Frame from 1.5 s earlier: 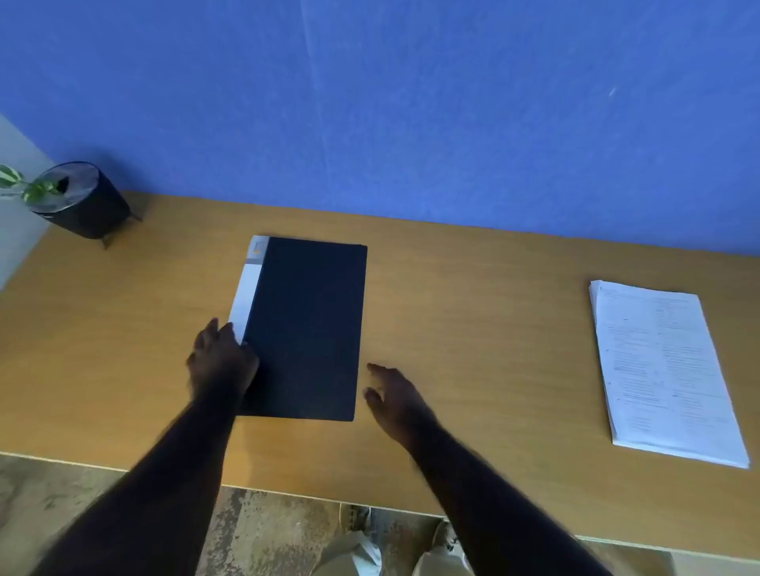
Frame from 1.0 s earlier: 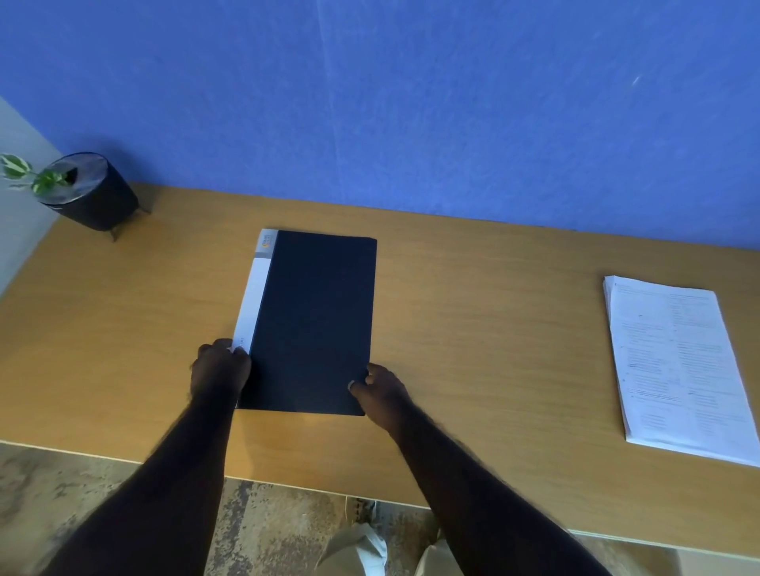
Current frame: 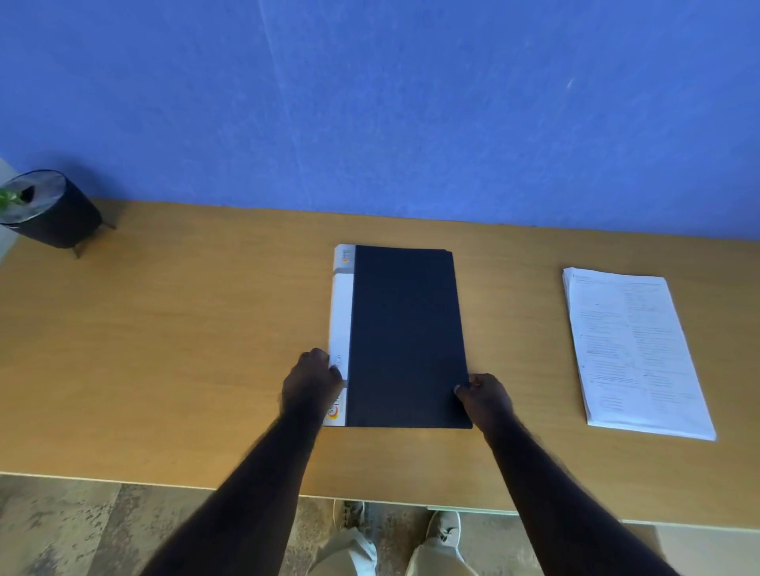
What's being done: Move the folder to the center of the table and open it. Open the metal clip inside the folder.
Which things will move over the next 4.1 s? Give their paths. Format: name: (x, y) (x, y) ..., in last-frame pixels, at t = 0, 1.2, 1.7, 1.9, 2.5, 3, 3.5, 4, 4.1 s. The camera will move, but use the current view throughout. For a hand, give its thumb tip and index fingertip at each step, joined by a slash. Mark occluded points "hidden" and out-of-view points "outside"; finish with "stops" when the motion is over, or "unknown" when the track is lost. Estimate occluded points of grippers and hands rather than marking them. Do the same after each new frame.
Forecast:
black folder with white spine: (398, 335) (409, 333) (355, 334) stops
left hand: (329, 367)/(328, 364) (351, 290)/(330, 254) (224, 315)/(219, 295) unknown
right hand: (459, 388)/(461, 386) (370, 356)/(350, 345) (447, 400)/(463, 359) (447, 412)/(465, 368) stops

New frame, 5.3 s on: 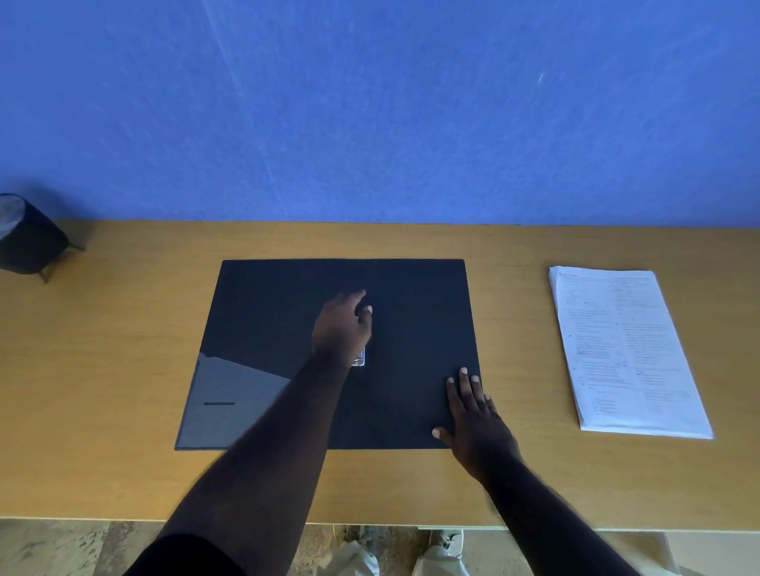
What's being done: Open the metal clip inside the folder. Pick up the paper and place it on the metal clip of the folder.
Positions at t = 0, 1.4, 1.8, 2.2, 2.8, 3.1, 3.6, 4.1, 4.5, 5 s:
stack of printed white papers: (625, 349) (625, 349) (624, 352) (619, 348) (628, 317) (646, 318) (629, 314) (509, 357) (460, 347) (427, 340)
left hand: (366, 308)/(361, 292) (591, 397)/(572, 365) (581, 383)/(565, 369) (560, 361)/(563, 362) (569, 302)/(577, 290) (575, 302)/(581, 291) (560, 302)/(566, 294) (456, 336)/(463, 335) (373, 314)/(373, 305) (342, 320)/(339, 304)
right hand: (435, 425)/(453, 376) (676, 414)/(714, 403) (677, 418)/(674, 416) (666, 417)/(661, 409) (672, 363)/(656, 343) (679, 345)/(691, 318) (664, 342)/(668, 327) (564, 373)/(549, 358) (508, 370)/(498, 357) (471, 361)/(464, 348)

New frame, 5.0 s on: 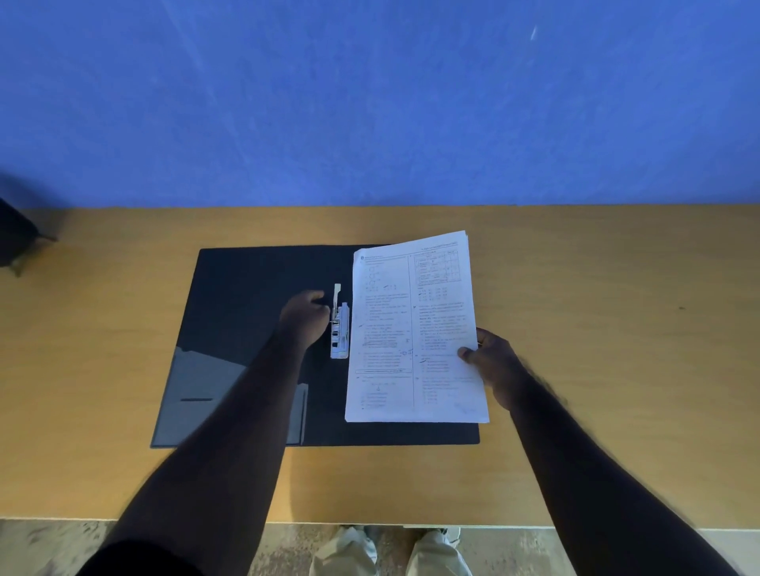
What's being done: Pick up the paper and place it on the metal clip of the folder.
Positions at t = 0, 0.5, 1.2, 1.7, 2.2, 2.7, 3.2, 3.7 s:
stack of printed white papers: (413, 330) (407, 329) (398, 332) stops
left hand: (322, 310)/(321, 294) (329, 300)/(329, 290) (327, 295)/(334, 301) (322, 304)/(331, 317) (324, 324)/(328, 324) (327, 325)/(329, 332) (331, 338)/(328, 344) (331, 352)/(320, 357)
right hand: (459, 352)/(452, 338) (452, 351)/(445, 339) (433, 341)/(444, 320) (435, 347)/(444, 327) (400, 377)/(407, 329) (395, 391)/(398, 336) stops

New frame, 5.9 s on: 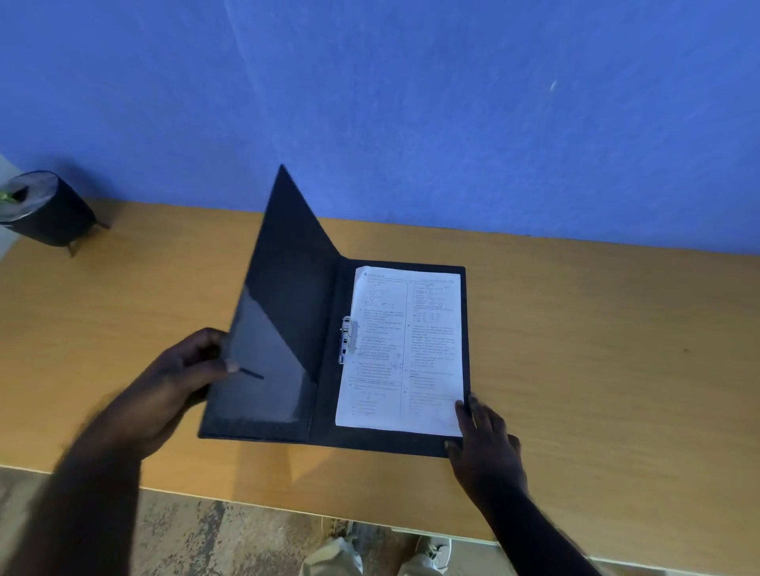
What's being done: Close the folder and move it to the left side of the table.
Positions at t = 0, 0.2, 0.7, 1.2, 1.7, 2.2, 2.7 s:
black folder with white spine: (338, 342) (385, 352) (409, 351) (408, 354) (403, 355) (351, 345) (282, 330)
left hand: (235, 364)/(240, 355) (364, 376)/(346, 369) (495, 405)/(485, 399) (443, 389)/(438, 384) (328, 411)/(327, 398) (274, 399)/(284, 391) (204, 385)/(214, 371)
right hand: (445, 440)/(462, 401) (446, 443)/(461, 402) (466, 446)/(470, 408) (477, 440)/(484, 403) (453, 417)/(460, 395) (404, 399)/(402, 385) (325, 387)/(334, 364)

